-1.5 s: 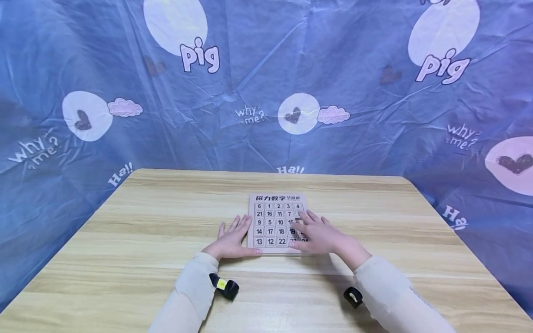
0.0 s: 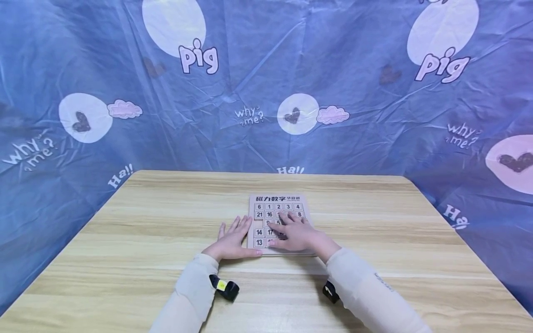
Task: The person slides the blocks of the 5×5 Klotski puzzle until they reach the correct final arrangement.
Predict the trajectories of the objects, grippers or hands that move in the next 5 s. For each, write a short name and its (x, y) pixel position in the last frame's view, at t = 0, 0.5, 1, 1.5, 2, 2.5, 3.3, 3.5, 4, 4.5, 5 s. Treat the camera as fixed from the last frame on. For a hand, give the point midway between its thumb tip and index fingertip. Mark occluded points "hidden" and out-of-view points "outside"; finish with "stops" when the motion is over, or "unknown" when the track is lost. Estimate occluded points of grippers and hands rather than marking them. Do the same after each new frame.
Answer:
number 12 tile: (271, 242) (271, 242) (271, 242) (271, 242) (271, 242) (271, 242) (271, 242) (269, 243) (261, 243) stops
number 22 tile: (283, 242) (283, 242) (283, 242) (283, 242) (283, 242) (283, 242) (283, 242) (280, 243) (273, 243) stops
number 23 tile: (294, 242) (294, 242) (294, 242) (294, 242) (294, 242) (294, 242) (294, 242) (292, 243) (284, 243) stops
number 24 tile: hidden hidden hidden hidden hidden hidden (305, 242) (304, 242) (295, 242) stops

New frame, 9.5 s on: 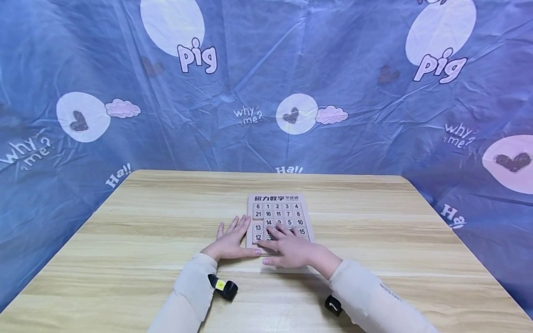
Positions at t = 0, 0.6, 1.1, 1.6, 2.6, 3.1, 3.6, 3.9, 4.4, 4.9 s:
number 22 tile: (270, 242) (270, 242) (270, 242) (270, 242) (262, 242) stops
number 23 tile: hidden hidden (281, 242) (281, 242) (273, 242) stops
number 24 tile: hidden hidden (293, 242) (293, 242) (285, 242) stops
number 20 tile: hidden hidden hidden (304, 241) (297, 242) (293, 242) (293, 242) (293, 242) (293, 242) hidden

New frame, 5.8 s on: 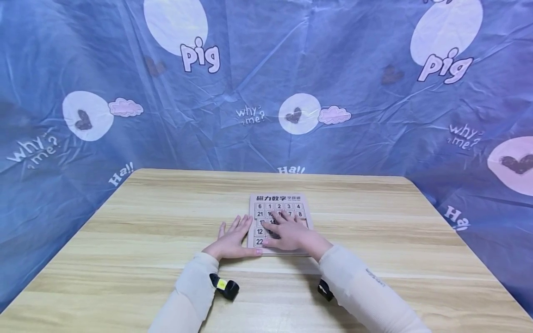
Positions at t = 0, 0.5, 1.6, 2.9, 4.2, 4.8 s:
number 23 tile: (271, 242) (271, 242) (271, 242) (271, 242) (268, 242) (259, 242)

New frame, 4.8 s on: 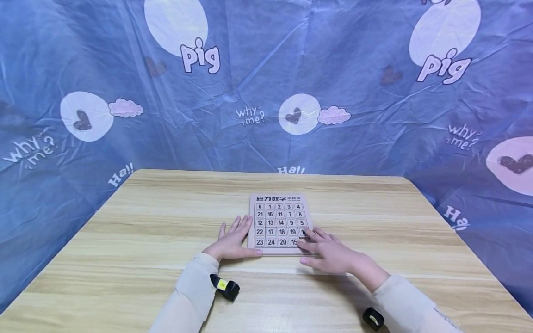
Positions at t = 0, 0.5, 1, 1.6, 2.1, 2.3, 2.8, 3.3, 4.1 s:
right hand: (304, 254) (305, 237) unknown

